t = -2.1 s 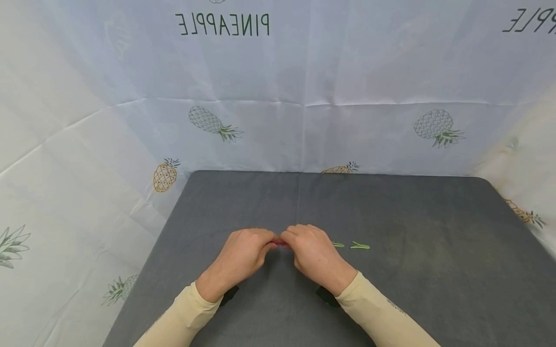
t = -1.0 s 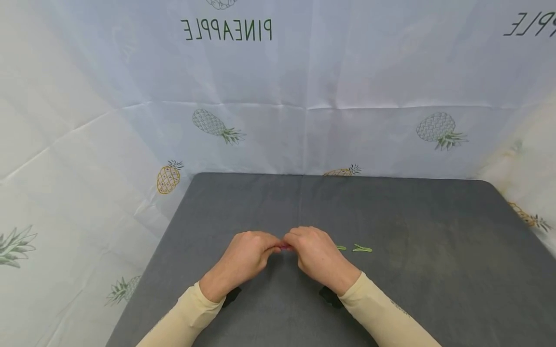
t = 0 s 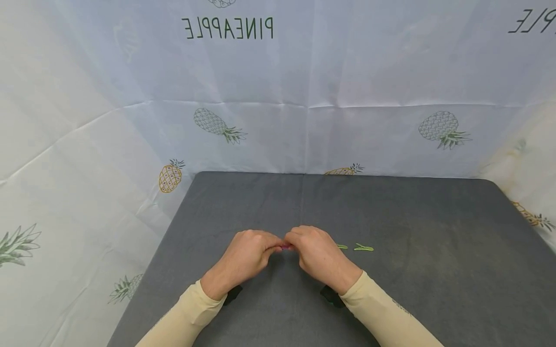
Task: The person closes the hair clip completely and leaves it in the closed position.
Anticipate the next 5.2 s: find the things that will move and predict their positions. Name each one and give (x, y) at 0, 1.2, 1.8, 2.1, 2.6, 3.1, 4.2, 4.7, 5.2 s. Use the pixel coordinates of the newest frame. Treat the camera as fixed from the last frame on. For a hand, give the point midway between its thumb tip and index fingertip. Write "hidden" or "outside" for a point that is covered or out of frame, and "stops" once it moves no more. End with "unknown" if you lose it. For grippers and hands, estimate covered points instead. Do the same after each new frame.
left hand: (284, 252) (283, 252) (280, 251) (280, 250) (280, 250) (283, 245) (310, 248) (313, 250) (313, 253)
right hand: (290, 251) (289, 252) (284, 250) (282, 250) (301, 243) (318, 247) (316, 248) (317, 252) (320, 254)

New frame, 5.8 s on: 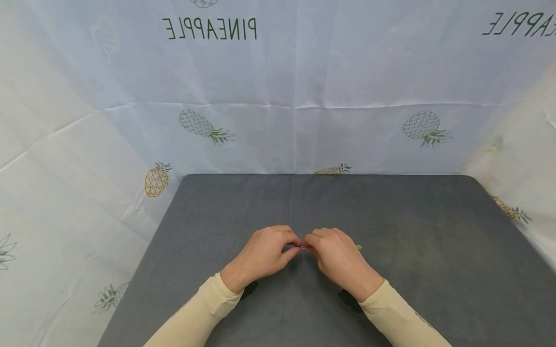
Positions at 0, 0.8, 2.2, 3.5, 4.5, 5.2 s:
left hand: (301, 253) (300, 252) (300, 255) (300, 255) (300, 248) (327, 248)
right hand: (308, 253) (307, 252) (310, 254) (305, 256) (328, 250) (334, 250)

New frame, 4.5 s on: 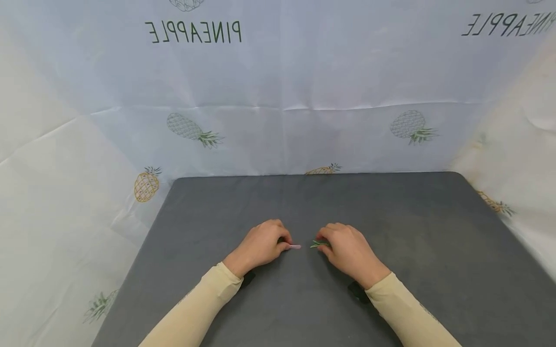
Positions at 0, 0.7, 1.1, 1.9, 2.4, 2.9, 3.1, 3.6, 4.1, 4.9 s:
left hand: (291, 249) (318, 248) (318, 249) (320, 248) (319, 250) stops

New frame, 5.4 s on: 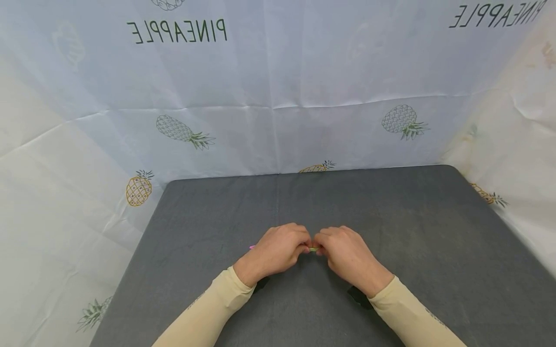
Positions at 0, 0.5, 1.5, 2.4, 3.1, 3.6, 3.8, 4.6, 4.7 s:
left hand: (311, 254) (310, 250) (311, 250) (314, 242) (338, 245) (335, 246) (337, 246) (337, 250) (338, 251)
right hand: (321, 254) (318, 252) (322, 250) (348, 248) (345, 246) (345, 248) stops

